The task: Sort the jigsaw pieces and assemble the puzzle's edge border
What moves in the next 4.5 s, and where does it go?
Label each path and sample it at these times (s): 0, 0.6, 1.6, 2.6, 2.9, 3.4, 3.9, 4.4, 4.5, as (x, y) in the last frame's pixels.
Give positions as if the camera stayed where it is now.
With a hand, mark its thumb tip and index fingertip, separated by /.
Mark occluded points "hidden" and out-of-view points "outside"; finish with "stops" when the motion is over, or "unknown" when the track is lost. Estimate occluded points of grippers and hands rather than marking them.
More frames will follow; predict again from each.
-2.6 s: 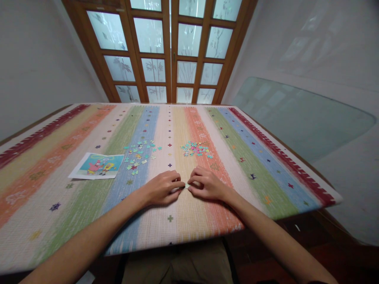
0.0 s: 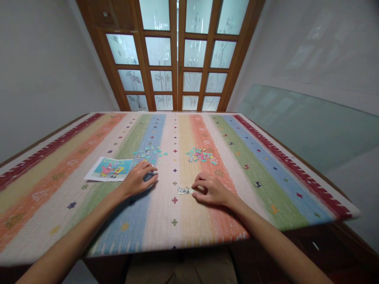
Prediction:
small pale jigsaw edge piece: hidden hidden hidden hidden hidden hidden (148, 163) (175, 188) (176, 188)
left hand: (156, 176)/(157, 173) (133, 156)/(135, 157) (129, 156)/(132, 155) (135, 159)/(138, 158) (139, 161)/(141, 160) (147, 163)/(147, 163) (148, 163)/(146, 164) (173, 187)/(172, 188) (174, 189)/(173, 190)

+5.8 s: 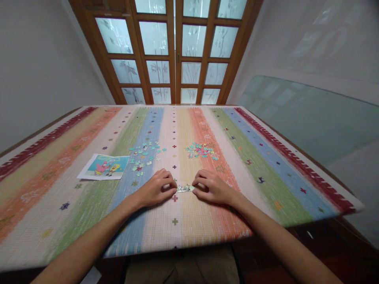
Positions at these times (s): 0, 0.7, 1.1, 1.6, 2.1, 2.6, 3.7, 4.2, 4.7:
small yellowish jigsaw edge piece: hidden hidden hidden hidden hidden hidden (133, 151) (135, 152) (167, 179)
left hand: (176, 189)/(176, 192) (176, 192)/(177, 192) (176, 193)/(178, 191) (176, 192)/(176, 192) (176, 195)/(177, 190) (172, 181)/(174, 180) (135, 155)/(133, 147) (136, 153)/(134, 144) (165, 181)/(169, 163)

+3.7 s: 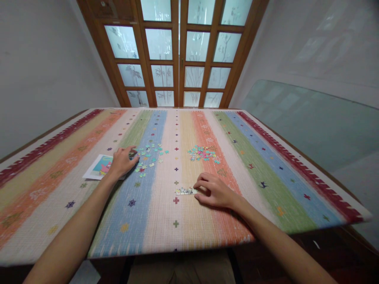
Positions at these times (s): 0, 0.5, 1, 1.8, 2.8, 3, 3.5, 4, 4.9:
small yellowish jigsaw edge piece: (137, 153) (139, 154) (169, 181) (176, 190) stops
left hand: (138, 156)/(136, 149) (139, 155)/(137, 146) (167, 182)/(171, 166) (173, 194)/(182, 179) (175, 188)/(178, 187) (175, 189)/(178, 187) (175, 187)/(178, 187) (168, 176)/(171, 176) (170, 181)/(173, 182)

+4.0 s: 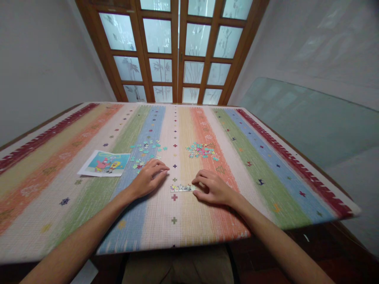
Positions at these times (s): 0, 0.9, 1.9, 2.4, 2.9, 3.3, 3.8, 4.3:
small whitish jigsaw piece: hidden hidden hidden hidden hidden (144, 163) (149, 162) (153, 164)
left hand: (166, 173)/(169, 173) (168, 178)/(171, 179) (168, 178)/(171, 179) (168, 178)/(171, 179) (145, 165)/(145, 160) (145, 165)/(144, 163) (149, 165)/(148, 163) (151, 168)/(150, 168)

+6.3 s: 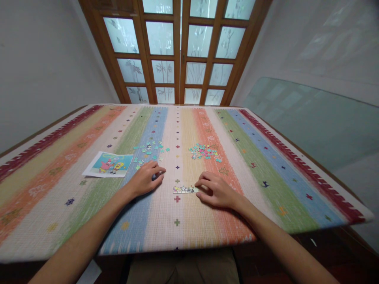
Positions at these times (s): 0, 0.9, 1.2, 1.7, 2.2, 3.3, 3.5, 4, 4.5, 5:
small whitish jigsaw piece: (163, 173) (163, 172) (160, 170) (158, 169) hidden (156, 167) stops
left hand: (162, 176)/(165, 174) (162, 174)/(161, 175) (160, 172)/(160, 173) (162, 172)/(158, 171) (161, 171)/(160, 172) (127, 155)/(132, 154) (129, 157)/(134, 156) (130, 162)/(138, 160) (136, 163)/(143, 164) (134, 164)/(144, 165)

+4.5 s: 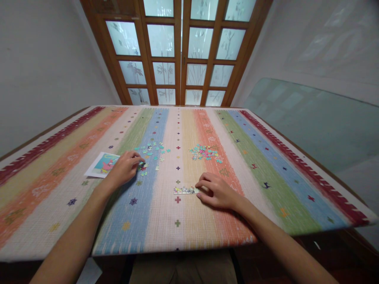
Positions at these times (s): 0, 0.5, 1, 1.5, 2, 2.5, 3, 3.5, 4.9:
left hand: (137, 164)/(144, 165) (135, 165)/(145, 166) (127, 166)/(134, 165) (131, 167)/(135, 165) (137, 170)/(136, 170) (135, 170)/(138, 168) (144, 173)/(140, 173) (141, 173)/(143, 174) (134, 163)/(138, 163)

